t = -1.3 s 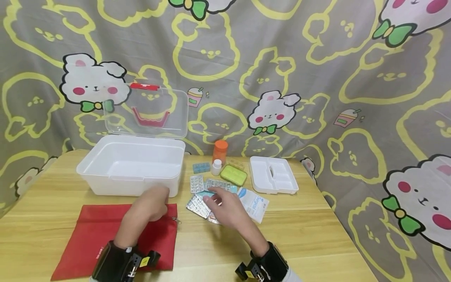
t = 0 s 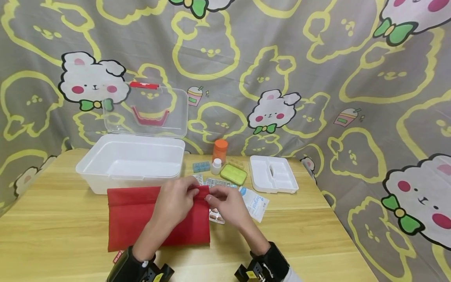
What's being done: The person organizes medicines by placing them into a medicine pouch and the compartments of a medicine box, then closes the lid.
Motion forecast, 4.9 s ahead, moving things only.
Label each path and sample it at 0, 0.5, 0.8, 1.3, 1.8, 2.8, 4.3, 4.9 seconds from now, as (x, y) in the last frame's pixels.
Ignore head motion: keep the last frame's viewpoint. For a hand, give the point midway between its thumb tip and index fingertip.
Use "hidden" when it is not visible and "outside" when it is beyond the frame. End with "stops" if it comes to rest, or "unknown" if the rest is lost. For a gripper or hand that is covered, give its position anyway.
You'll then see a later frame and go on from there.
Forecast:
red zippered pouch: (156, 217) (168, 209) (168, 208) (166, 209) (166, 209) (167, 210) (214, 187) (209, 194)
left hand: (198, 192) (205, 187) (213, 197) (213, 200) (211, 198) (208, 198) (164, 181) (178, 191)
right hand: (205, 198) (212, 191) (213, 189) (211, 191) (211, 190) (214, 191) (258, 173) (249, 177)

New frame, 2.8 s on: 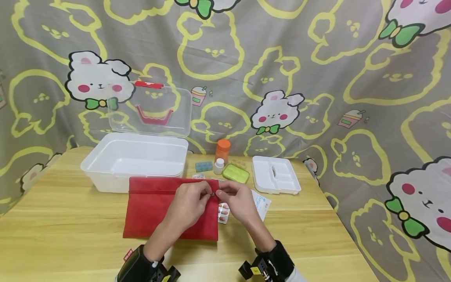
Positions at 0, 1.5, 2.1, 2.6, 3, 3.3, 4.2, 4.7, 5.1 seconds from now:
red zippered pouch: (170, 208) (217, 186) (211, 193) (212, 203) (211, 214) (204, 233) (197, 228) (179, 215) (177, 218)
left hand: (211, 197) (168, 179) (181, 190) (198, 209) (211, 221) (220, 216) (199, 207) (178, 188) (175, 188)
right hand: (217, 190) (261, 173) (252, 177) (248, 176) (244, 173) (232, 176) (218, 179) (220, 183) (220, 187)

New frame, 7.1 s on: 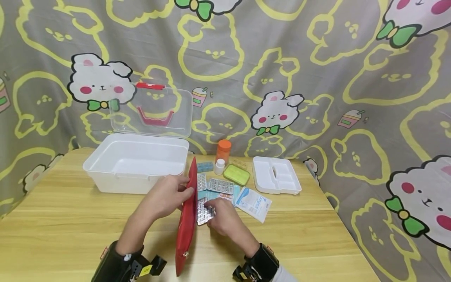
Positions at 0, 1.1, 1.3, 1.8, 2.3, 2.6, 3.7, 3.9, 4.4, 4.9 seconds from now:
blister pack of red and dark capsules: (205, 211) (218, 186) (220, 181) (210, 173) (202, 176) (202, 179) (201, 175) (201, 176) (198, 183) (197, 188)
right hand: (207, 216) (222, 181) (224, 175) (217, 164) (207, 164) (207, 166) (205, 162) (205, 162) (199, 170) (199, 173)

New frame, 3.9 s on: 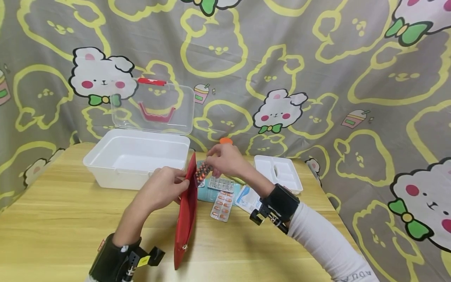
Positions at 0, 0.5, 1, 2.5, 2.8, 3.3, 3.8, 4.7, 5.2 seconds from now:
blister pack of red and dark capsules: (202, 174) (198, 180) (197, 186) hidden hidden hidden hidden hidden hidden
silver blister pack: (221, 185) (221, 185) (221, 185) (221, 185) (218, 184) (219, 183) (219, 182) (222, 167) (215, 166)
right hand: (205, 160) (200, 168) (199, 171) (225, 180) (231, 188) (230, 187) (229, 180) (230, 162) (225, 158)

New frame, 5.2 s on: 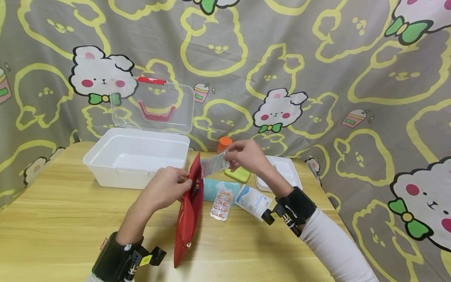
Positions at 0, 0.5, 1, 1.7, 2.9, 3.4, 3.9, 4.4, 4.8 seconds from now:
silver blister pack: (214, 164) (202, 177) (198, 181) hidden hidden hidden hidden hidden hidden
right hand: (224, 157) (204, 169) (196, 172) (196, 172) (214, 180) (224, 201) (224, 201) (225, 202) (221, 191)

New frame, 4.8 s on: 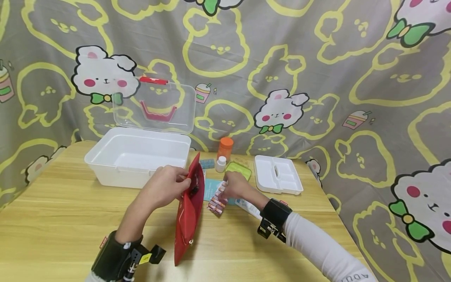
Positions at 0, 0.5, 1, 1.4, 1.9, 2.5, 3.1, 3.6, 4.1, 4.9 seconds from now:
blister pack of orange pills: (218, 201) (220, 198) (223, 180) (221, 166) (207, 166) (199, 176) (196, 181) stops
right hand: (221, 191) (225, 183) (227, 167) (228, 153) (215, 153) (203, 167) (199, 170) (199, 170) (206, 160) (208, 173)

